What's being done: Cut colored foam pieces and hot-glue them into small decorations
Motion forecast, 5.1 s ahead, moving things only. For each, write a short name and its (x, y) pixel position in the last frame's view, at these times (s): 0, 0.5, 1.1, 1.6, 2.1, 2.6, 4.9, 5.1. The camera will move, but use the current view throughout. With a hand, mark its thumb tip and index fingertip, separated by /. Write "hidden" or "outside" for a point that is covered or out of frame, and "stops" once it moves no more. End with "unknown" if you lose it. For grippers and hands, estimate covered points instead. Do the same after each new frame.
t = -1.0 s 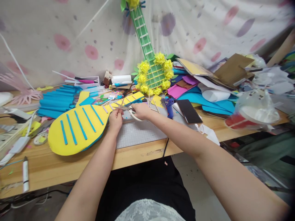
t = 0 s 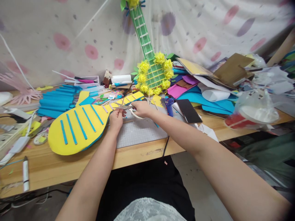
white-handled scissors: (131, 109) (132, 110) (132, 110) (130, 109) (132, 110) (131, 109) (139, 113) (140, 111)
right hand: (131, 111)/(133, 109) (131, 112)/(134, 110) (131, 112)/(134, 110) (131, 112)/(132, 109) (132, 111)/(135, 110) (131, 112)/(132, 109) (139, 117)/(140, 113) (138, 114)/(141, 112)

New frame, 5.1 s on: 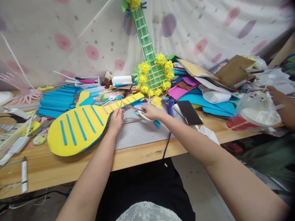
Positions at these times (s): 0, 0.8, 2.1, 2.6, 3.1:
white-handled scissors: (140, 112) (141, 119) (141, 119) (140, 118) (144, 112)
thin wooden stick: (121, 105) (126, 107) (130, 105) (119, 106) hidden
left hand: (122, 108)/(124, 112) (125, 111)/(126, 116) (129, 106)/(126, 112) (120, 110)/(121, 112) unknown
right hand: (138, 115)/(141, 113) (136, 111)/(139, 107) (130, 105)/(134, 108) (143, 121)/(142, 114) (145, 115)/(144, 112)

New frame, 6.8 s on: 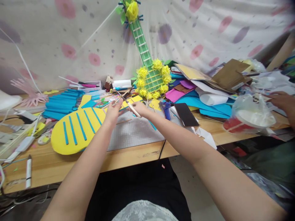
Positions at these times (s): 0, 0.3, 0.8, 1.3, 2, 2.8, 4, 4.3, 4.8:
white-handled scissors: (129, 105) (131, 113) (132, 116) (133, 117) (133, 113) (136, 116) (130, 113) (132, 111) (132, 112)
thin wooden stick: (121, 98) (123, 105) (126, 111) (126, 111) (123, 110) (112, 110) (119, 108) (123, 107) (122, 109)
left hand: (123, 100)/(119, 101) (124, 111)/(125, 112) (125, 115)/(128, 118) (125, 115)/(127, 119) (122, 114)/(125, 116) (113, 114)/(117, 117) (121, 111)/(123, 114) (124, 109)/(126, 112) (124, 111)/(125, 114)
right hand: (127, 109)/(131, 112) (131, 115)/(135, 114) (129, 119)/(134, 114) (133, 118)/(137, 117) (132, 115)/(135, 113) (134, 119)/(138, 116) (127, 117)/(134, 115) stops

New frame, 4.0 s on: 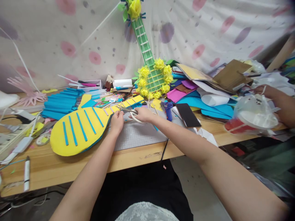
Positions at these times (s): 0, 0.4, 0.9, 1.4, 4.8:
white-handled scissors: (131, 113) (134, 111) (134, 112) (134, 112) (146, 104)
thin wooden stick: (120, 108) (124, 107) (123, 109) (124, 109) (126, 110)
right hand: (128, 117)/(135, 115) (130, 116)/(137, 114) (130, 117)/(136, 115) (131, 117)/(136, 115) (140, 106)/(145, 111)

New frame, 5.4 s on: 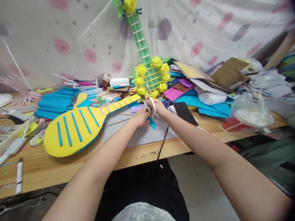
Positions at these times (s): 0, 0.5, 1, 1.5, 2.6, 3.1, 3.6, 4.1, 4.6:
white-handled scissors: (151, 100) (152, 106) (148, 104) (148, 105) (147, 107) (149, 116) (149, 116) (147, 120) (147, 120)
small blue foam piece: (139, 103) (138, 96) (137, 95) (137, 97) (139, 105) stops
narrow blue foam strip: hidden hidden hidden hidden (124, 113) (133, 107) (123, 112) stops
left hand: (148, 121)/(151, 117) (137, 99)/(135, 99) (136, 100)/(132, 99) (137, 100)/(133, 99) (121, 115)/(124, 112) (120, 113)/(122, 112) (121, 111)/(119, 115) (127, 115)/(127, 115) (124, 116)/(124, 118)
right hand: (143, 100)/(148, 106) (146, 109)/(154, 107) (140, 108)/(150, 109) (140, 109)/(150, 110) (146, 110)/(152, 110) (149, 118)/(153, 116) (149, 121)/(151, 115) (130, 113)/(130, 110) (127, 113)/(128, 114)

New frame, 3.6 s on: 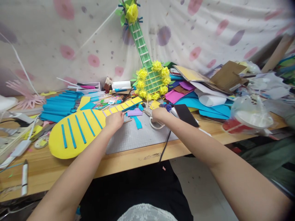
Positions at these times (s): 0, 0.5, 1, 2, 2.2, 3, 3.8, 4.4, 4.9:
small blue foam piece: (141, 107) (141, 107) (141, 107) (141, 107) hidden hidden (141, 108) (132, 106) (132, 106)
narrow blue foam strip: (125, 114) (128, 115) (127, 115) (127, 114) (127, 112) (120, 102) hidden hidden hidden
yellow and blue foam guitar: (85, 129) (85, 129) (85, 129) (85, 129) (85, 129) (85, 129) (85, 129) (78, 130) (78, 130)
left hand: (124, 113)/(122, 117) (129, 117)/(129, 117) (127, 118)/(126, 119) (126, 113)/(123, 117) (124, 111)/(123, 115) (121, 104)/(118, 109) (121, 113)/(121, 119) (113, 112)/(115, 115) (116, 116)/(117, 118)
right hand: (151, 122)/(153, 116) (132, 115)/(132, 112) (130, 114)/(131, 116) (127, 112)/(130, 116) (126, 110)/(129, 113) (120, 102)/(125, 105) (142, 104)/(142, 104) (137, 102)/(140, 100) unknown

